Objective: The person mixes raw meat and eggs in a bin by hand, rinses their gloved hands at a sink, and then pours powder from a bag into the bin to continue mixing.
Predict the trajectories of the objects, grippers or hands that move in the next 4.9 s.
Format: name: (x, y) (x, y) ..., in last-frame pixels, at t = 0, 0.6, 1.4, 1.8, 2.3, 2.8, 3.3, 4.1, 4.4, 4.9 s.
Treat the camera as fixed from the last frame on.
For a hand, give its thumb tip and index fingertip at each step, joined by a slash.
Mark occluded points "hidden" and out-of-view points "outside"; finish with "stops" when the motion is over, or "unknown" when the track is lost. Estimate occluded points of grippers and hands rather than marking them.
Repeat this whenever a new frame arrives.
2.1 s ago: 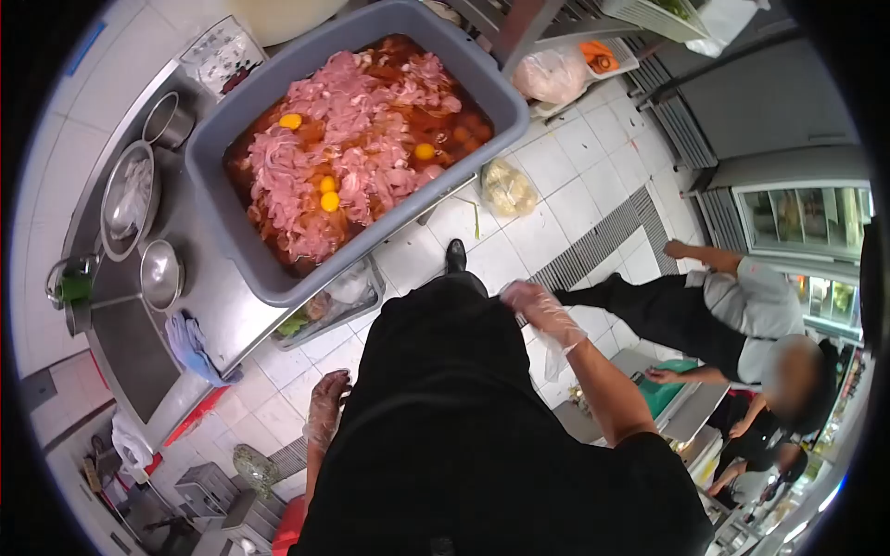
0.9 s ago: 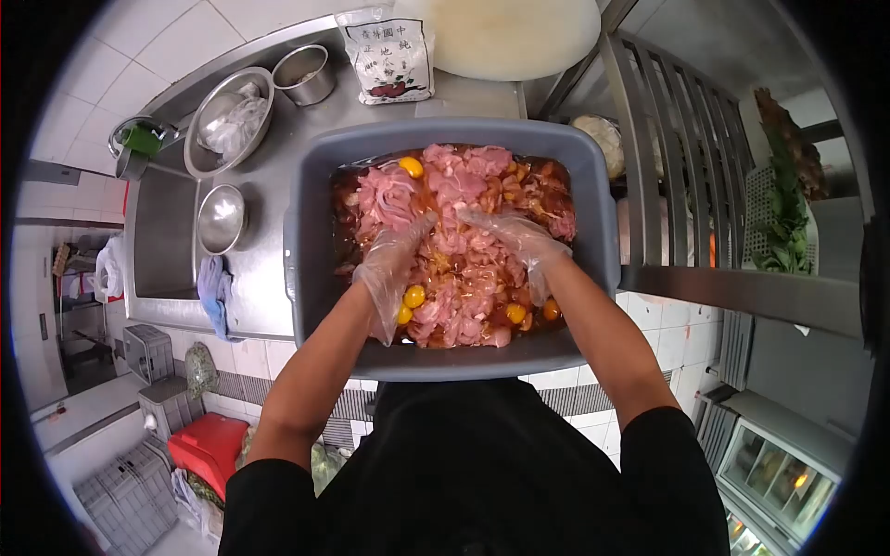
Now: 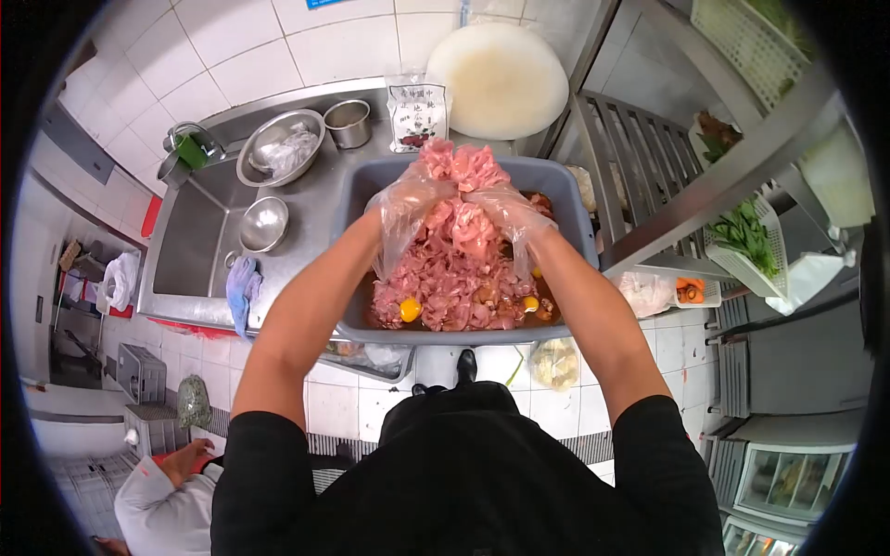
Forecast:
raw sliced meat mixture: (456, 234) (459, 255) (458, 240) (460, 247) (464, 248) (465, 246) (466, 246) (467, 248) (469, 247) (467, 255)
left hand: (457, 187)/(464, 165) (432, 237)/(428, 230) (439, 238)/(449, 243) (438, 220)/(441, 226) (435, 199)/(425, 202) (464, 227)/(465, 224) (438, 194)/(436, 188) (478, 199)/(473, 204) (475, 200)/(478, 193) (425, 203)/(417, 204)
right hand: (464, 192)/(458, 190) (495, 254)/(492, 232) (450, 225)/(444, 243) (460, 202)/(481, 231) (498, 232)/(511, 210) (463, 230)/(460, 238) (482, 210)/(492, 201) (468, 219)/(467, 214) (473, 214)/(469, 205) (519, 227)/(522, 216)

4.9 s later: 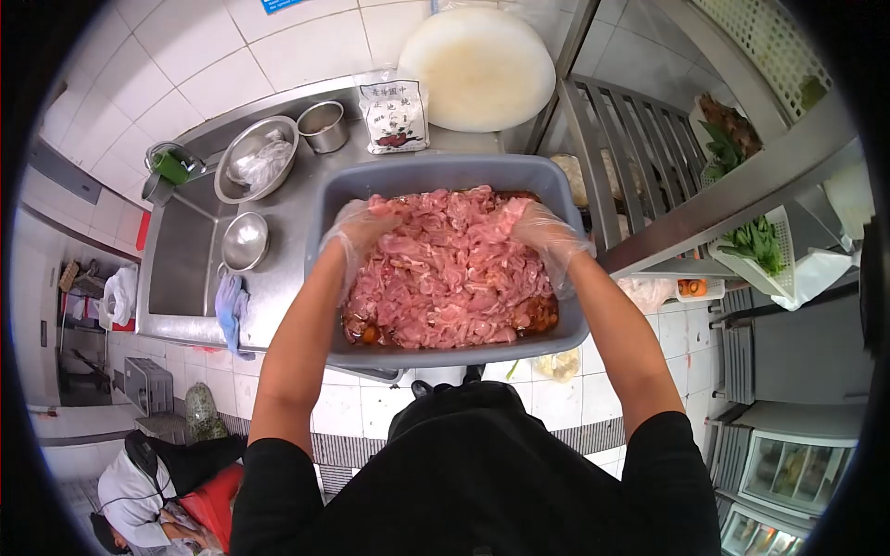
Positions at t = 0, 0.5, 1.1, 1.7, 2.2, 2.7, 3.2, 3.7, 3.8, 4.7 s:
left hand: (401, 215)/(393, 215) (454, 202)/(435, 188) (430, 204)/(428, 190) (414, 215)/(403, 211) (409, 210)/(420, 206) (405, 281)/(408, 276) (434, 238)/(421, 241) (420, 222)/(423, 215) (416, 210)/(410, 185) (435, 268)/(443, 273)
right hand: (500, 239)/(505, 223) (451, 221)/(460, 205) (448, 218)/(461, 217) (471, 221)/(492, 192) (404, 238)/(410, 220) (472, 309)/(468, 282) (455, 268)/(464, 262) (437, 236)/(435, 223) (435, 228)/(437, 213) (454, 291)/(452, 286)

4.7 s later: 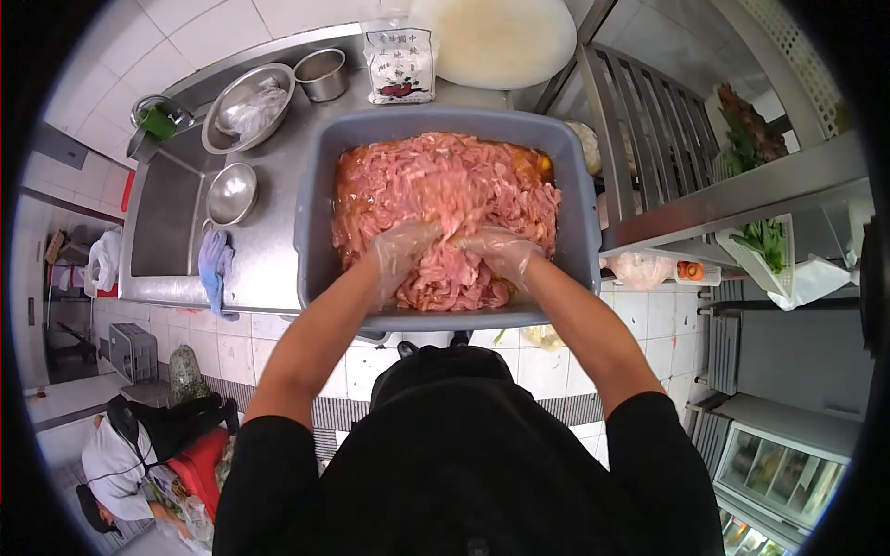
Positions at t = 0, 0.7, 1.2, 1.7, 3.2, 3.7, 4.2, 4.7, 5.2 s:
left hand: (439, 225)/(446, 231) (433, 168)/(428, 153) (387, 299)/(383, 288) (426, 195)/(426, 200) (452, 178)/(460, 180) (412, 173)/(416, 165) (447, 200)/(439, 213) (438, 160)/(444, 160) (427, 162)/(428, 147)
right hand: (458, 250)/(454, 245) (454, 158)/(465, 161) (513, 301)/(524, 280) (465, 225)/(465, 196) (472, 194)/(461, 174) (477, 185)/(471, 164) (465, 236)/(487, 206) (463, 180)/(461, 166) (471, 168)/(484, 157)

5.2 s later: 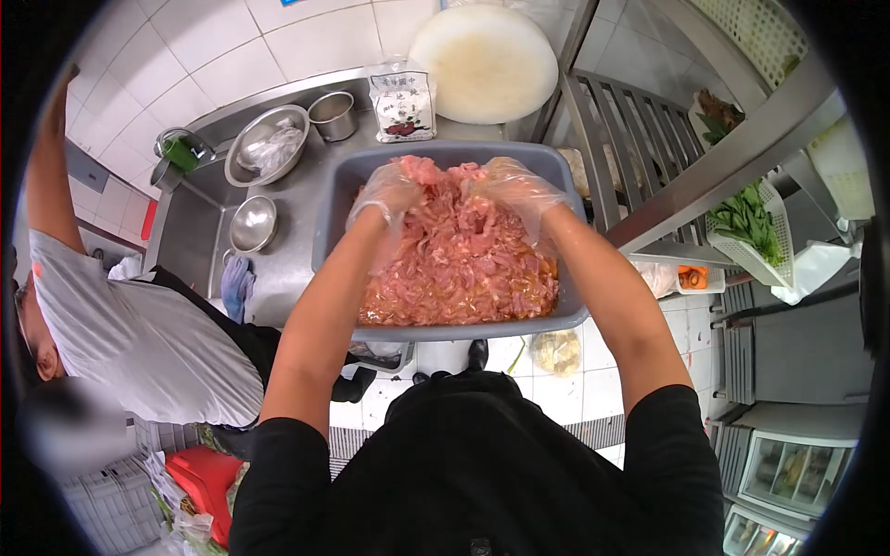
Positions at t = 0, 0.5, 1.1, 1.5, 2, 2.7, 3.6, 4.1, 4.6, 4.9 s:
left hand: (428, 190)/(428, 177) (456, 201)/(443, 204) (457, 175)/(461, 177) (454, 161)/(453, 161) (448, 196)/(418, 185) (431, 176)/(432, 172) (453, 174)/(445, 179) (440, 206)/(443, 203) (390, 277)/(389, 242) (440, 215)/(417, 217)
right hand: (465, 192)/(478, 183) (468, 232)/(486, 199) (485, 187)/(485, 170) (499, 182)/(495, 179) (489, 209)/(510, 178) (444, 185)/(444, 173) (448, 200)/(461, 171) (442, 203)/(442, 195) (517, 283)/(515, 246) (466, 256)/(478, 239)

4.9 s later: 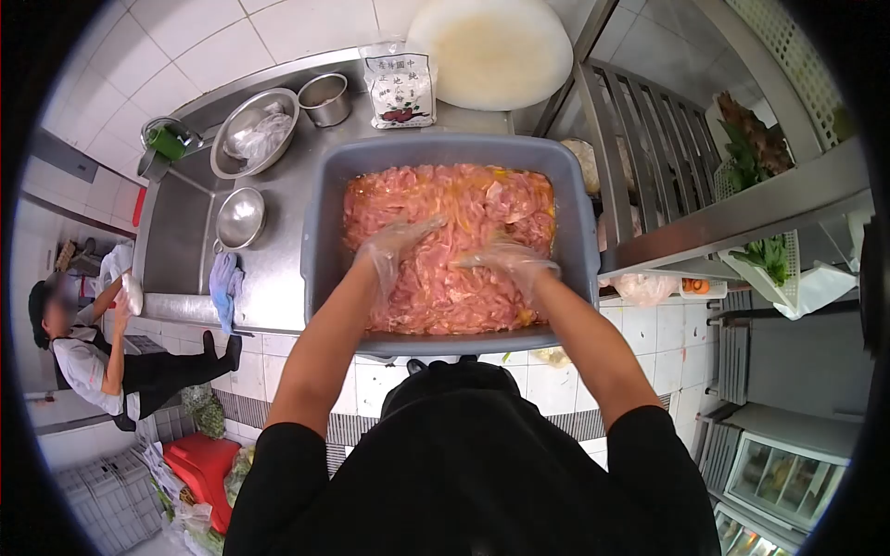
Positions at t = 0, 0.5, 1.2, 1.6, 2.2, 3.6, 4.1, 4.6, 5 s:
left hand: (438, 219)/(413, 216) (437, 214)/(443, 217) (413, 288)/(419, 258) (437, 263)/(426, 261) (436, 205)/(436, 183) (472, 191)/(471, 182) (408, 230)/(416, 203) (465, 209)/(463, 160) (479, 217)/(484, 200)
right hand: (466, 266)/(479, 243) (440, 234)/(436, 216) (500, 300)/(502, 280) (461, 294)/(484, 279) (441, 213)/(436, 201) (465, 205)/(471, 175) (524, 202)/(522, 194) (507, 168)/(499, 148) (484, 187)/(485, 185)

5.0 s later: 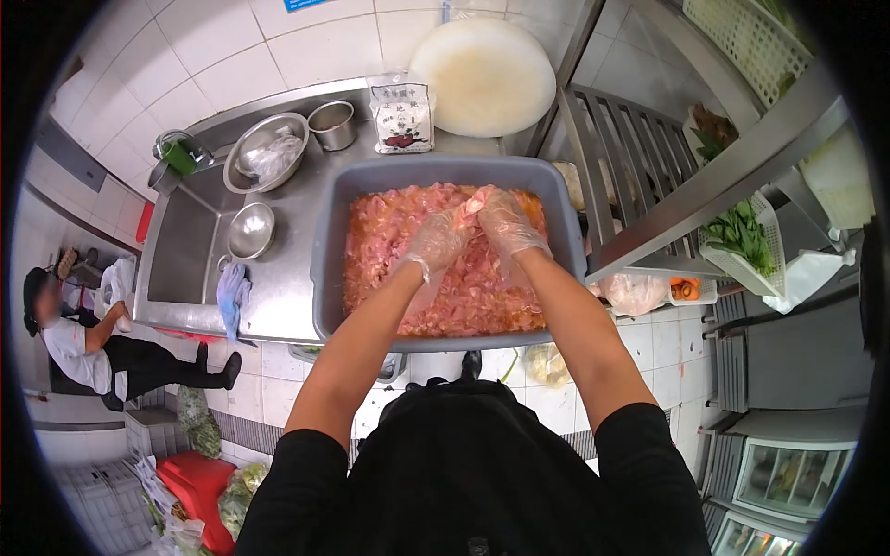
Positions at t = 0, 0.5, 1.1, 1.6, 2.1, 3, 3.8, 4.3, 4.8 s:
left hand: (474, 222)/(479, 209) (409, 250)/(410, 240) (451, 212)/(452, 207) (408, 212)/(412, 194) (414, 242)/(419, 230) (427, 271)/(420, 267) (436, 234)/(444, 227) (404, 325)/(410, 319) (450, 221)/(451, 213)
right hand: (478, 199)/(479, 198) (519, 188)/(515, 195) (478, 179)/(478, 180) (510, 170)/(509, 174) (455, 234)/(450, 209) (473, 300)/(488, 265) (471, 208)/(480, 211) (476, 317)/(482, 303) (456, 221)/(456, 202)

